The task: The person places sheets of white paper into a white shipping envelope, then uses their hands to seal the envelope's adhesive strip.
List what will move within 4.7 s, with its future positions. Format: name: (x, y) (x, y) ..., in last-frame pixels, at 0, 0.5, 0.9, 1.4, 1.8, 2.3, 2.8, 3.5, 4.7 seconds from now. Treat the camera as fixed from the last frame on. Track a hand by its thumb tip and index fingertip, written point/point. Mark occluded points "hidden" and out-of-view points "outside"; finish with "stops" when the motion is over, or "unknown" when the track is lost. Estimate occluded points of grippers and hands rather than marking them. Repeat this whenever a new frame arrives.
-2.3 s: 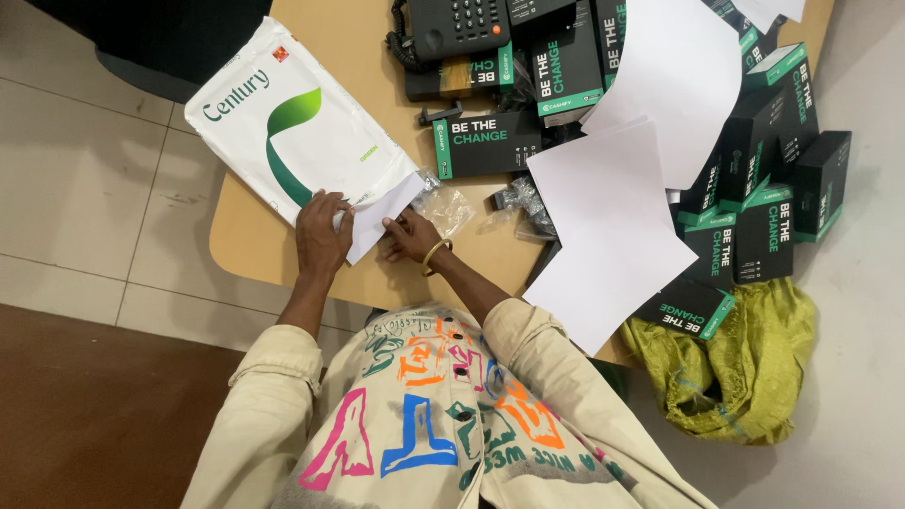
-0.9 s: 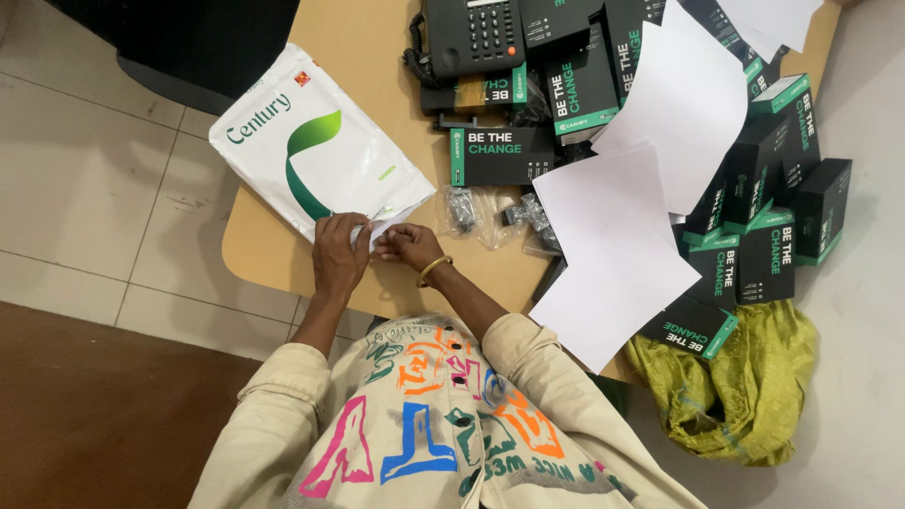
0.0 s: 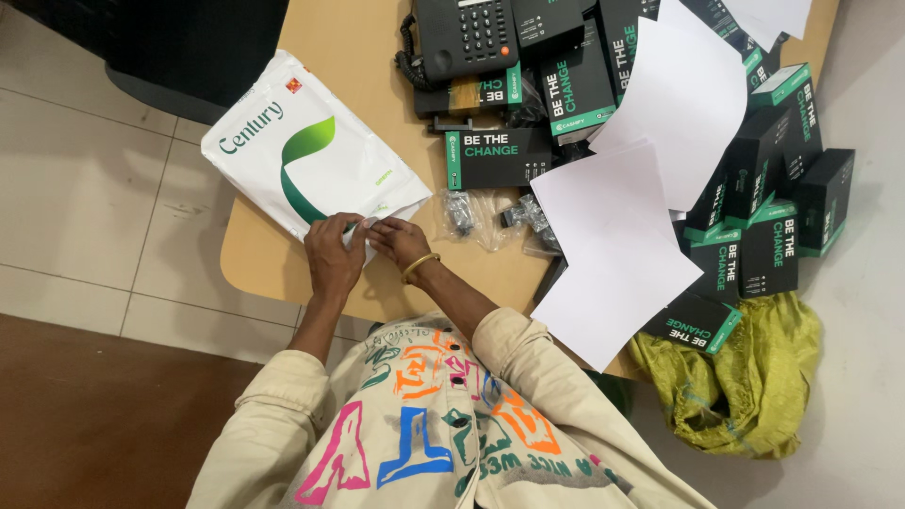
white Century envelope with green leaf logo: (314, 153) (315, 151) (309, 181) (314, 187) (314, 187) (314, 187) (314, 187) (319, 160) (318, 156)
white paper sheet: (618, 291) (618, 291) (618, 291) (626, 311) (632, 316) (627, 304) (549, 262) (522, 255) (431, 259)
left hand: (365, 225)/(360, 224) (374, 231)/(366, 223) (368, 234)/(338, 204) (535, 292)/(531, 271) (561, 329)/(551, 297) (561, 325)/(549, 304) (517, 269)/(513, 258) (395, 252)/(371, 221) (367, 218)/(364, 212)
right hand: (384, 228)/(377, 222) (393, 229)/(385, 220) (473, 273)/(465, 263) (636, 345)/(673, 353) (623, 358)/(647, 361) (628, 370)/(633, 364) (573, 331)/(569, 323) (569, 301)/(569, 294) (487, 268)/(483, 257)

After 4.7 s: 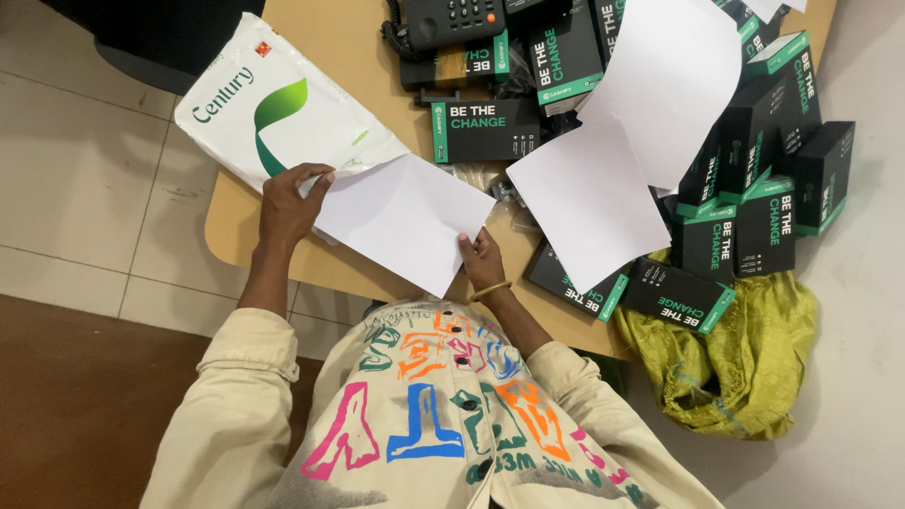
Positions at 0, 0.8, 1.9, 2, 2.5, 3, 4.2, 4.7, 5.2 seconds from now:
white Century envelope with green leaf logo: (287, 113) (292, 129) stops
white paper sheet: (403, 223) (419, 223) (420, 220) (420, 221) (417, 222) (401, 221) (408, 222) (398, 223) (388, 206)
left hand: (331, 174)/(329, 168) (333, 246)/(302, 210) (321, 229)/(314, 214) (326, 225)/(307, 208) (322, 224)/(316, 217) (310, 206)/(304, 214) (323, 221)/(307, 224) stops
right hand: (461, 235)/(458, 225) (472, 236)/(469, 227) (474, 236)/(472, 227) (473, 235)/(472, 227) (473, 238)/(470, 229) (447, 236)/(443, 230) (455, 244)/(451, 239) (434, 241)/(425, 243) (396, 204)/(387, 206)

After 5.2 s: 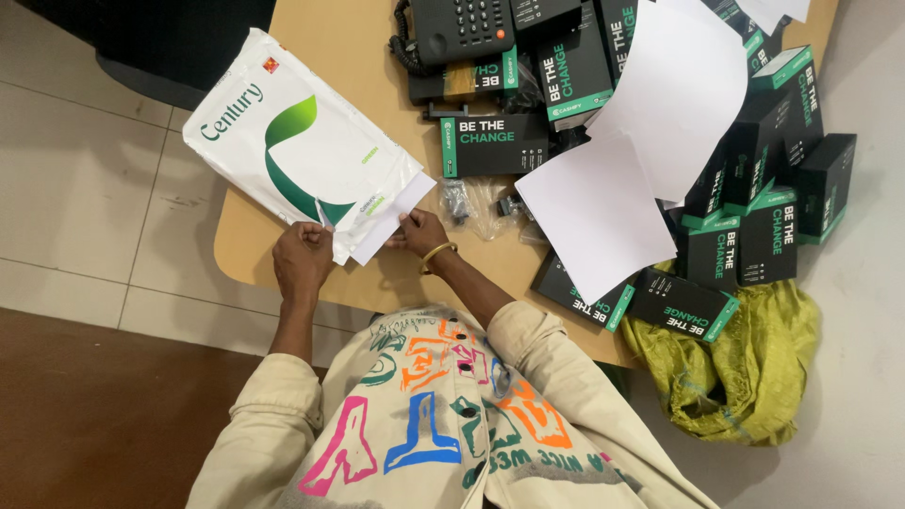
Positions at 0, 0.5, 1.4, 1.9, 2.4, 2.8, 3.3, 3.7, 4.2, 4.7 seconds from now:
white Century envelope with green leaf logo: (300, 144) (299, 144) (298, 145) (304, 146) (304, 157) (332, 169) stops
white paper sheet: (595, 215) (595, 215) (595, 215) (595, 215) (595, 215) (633, 240) (612, 245) (601, 232) (585, 231) (572, 243)
left hand: (331, 230)/(321, 236) (333, 231)/(324, 237) (332, 232)/(325, 238) (340, 235)/(330, 238) (343, 235)/(323, 232) (457, 248)/(450, 246) (570, 278)/(546, 260) (553, 267)/(527, 247) (550, 266)/(535, 247) (543, 259)/(526, 237)
right hand: (401, 214)/(392, 216) (399, 196)/(386, 197) (399, 180)/(379, 184) (404, 178)/(379, 180) (394, 202)/(383, 207) (592, 272)/(608, 259) (643, 279)/(674, 266) (633, 275)/(679, 261) (604, 266)/(656, 253) (588, 283)/(624, 268)

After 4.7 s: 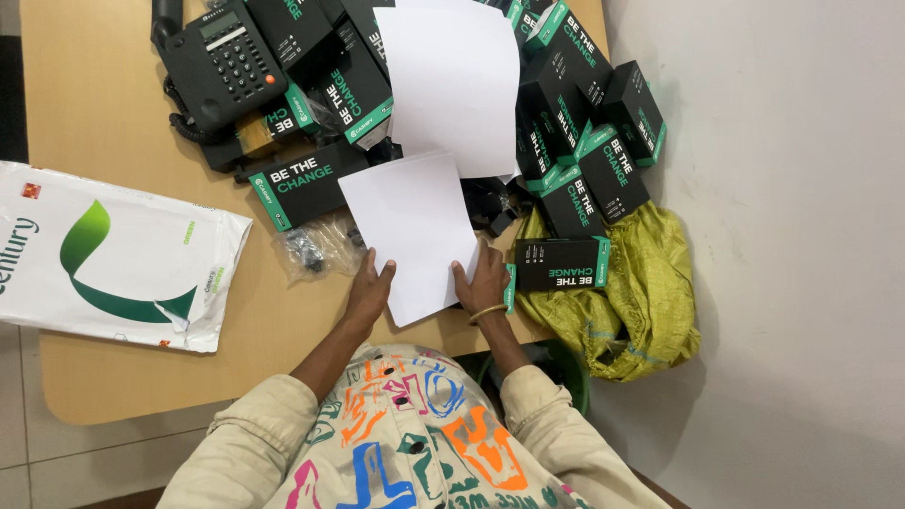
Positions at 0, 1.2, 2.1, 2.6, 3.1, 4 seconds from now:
white paper sheet: (412, 238) (416, 252) (417, 254) (417, 256) (446, 217) (356, 229)
left hand: (395, 263)/(379, 247) (393, 264)/(367, 246) (394, 266)/(376, 250) (394, 267)/(377, 251) (390, 227)/(382, 217) (362, 253)/(357, 258)
right hand: (455, 266)/(482, 239) (464, 209)/(484, 180) (452, 220)/(479, 187) (455, 221)/(467, 207) (500, 228)/(504, 214) (455, 275)/(454, 262)

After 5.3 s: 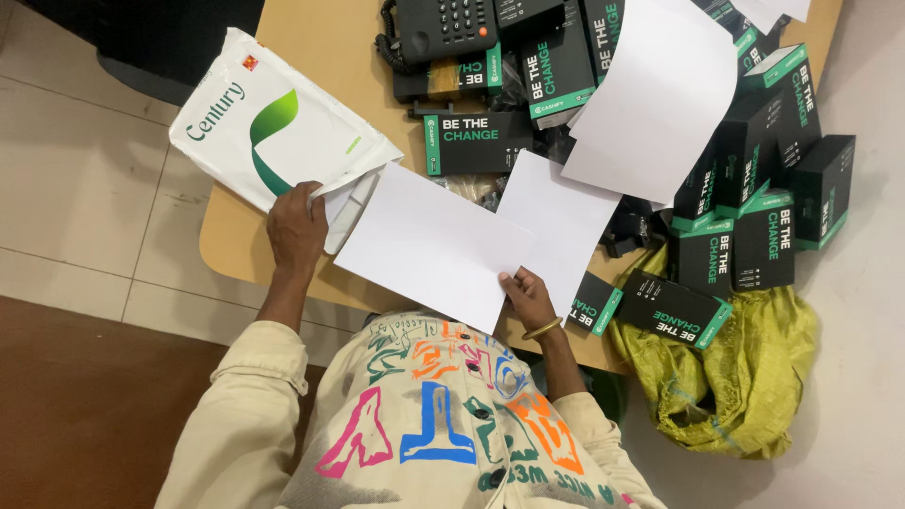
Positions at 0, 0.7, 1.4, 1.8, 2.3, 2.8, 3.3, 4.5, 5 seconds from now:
white paper sheet: (431, 247) (406, 243) (405, 236) (402, 226) (401, 226) (384, 224) (359, 207) (332, 212) (348, 214)
left hand: (318, 199)/(314, 188) (322, 223)/(312, 188) (311, 220)/(300, 178) (304, 221)/(307, 179) (298, 223)/(310, 181) (301, 224)/(311, 181) (303, 227)/(312, 182) (297, 223)/(312, 182) (311, 229)/(329, 193)
right hand: (502, 274)/(495, 275) (472, 258)/(465, 261) (471, 255)/(462, 255) (463, 244)/(457, 245) (466, 242)/(459, 240) (437, 242)/(426, 244) (392, 211)/(383, 215) (349, 194)/(351, 189) (344, 209)/(344, 215)

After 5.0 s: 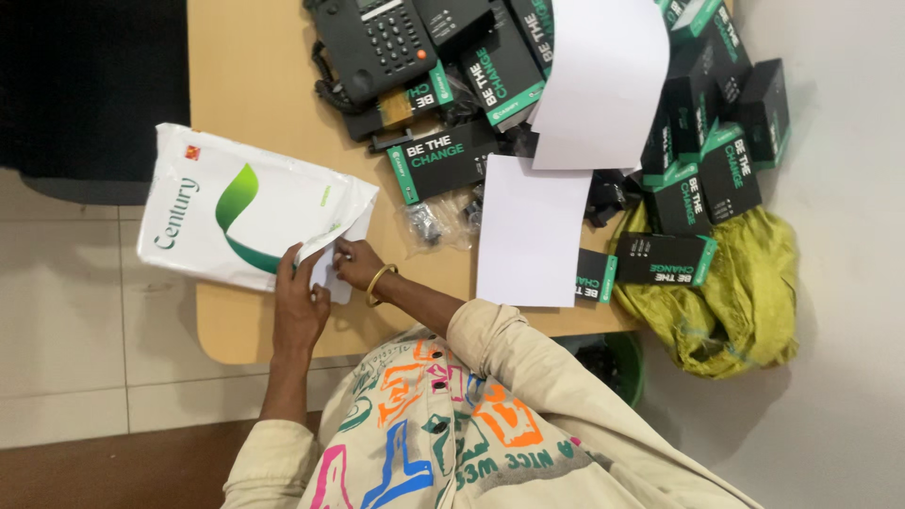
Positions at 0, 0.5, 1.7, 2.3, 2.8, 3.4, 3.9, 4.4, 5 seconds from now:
white Century envelope with green leaf logo: (254, 209) (272, 227) stops
white paper sheet: (532, 232) (534, 230) (525, 232) (526, 232) (523, 233) (517, 263) (488, 239) (543, 268) (540, 271)
left hand: (317, 290)/(322, 251) (425, 288)/(410, 261) (514, 278)/(488, 251) (527, 282)/(496, 249) (516, 279)/(483, 249) (502, 269)/(493, 257) (468, 258)/(459, 247) (475, 224)/(458, 201) (475, 261)/(470, 214)
right hand: (334, 258)/(336, 264) (499, 262)/(498, 249) (530, 299)/(564, 269) (530, 301)/(553, 264) (548, 266)/(554, 259) (561, 296)/(554, 284) (532, 277)/(533, 265) (598, 277)/(590, 259) (592, 270)/(586, 250)

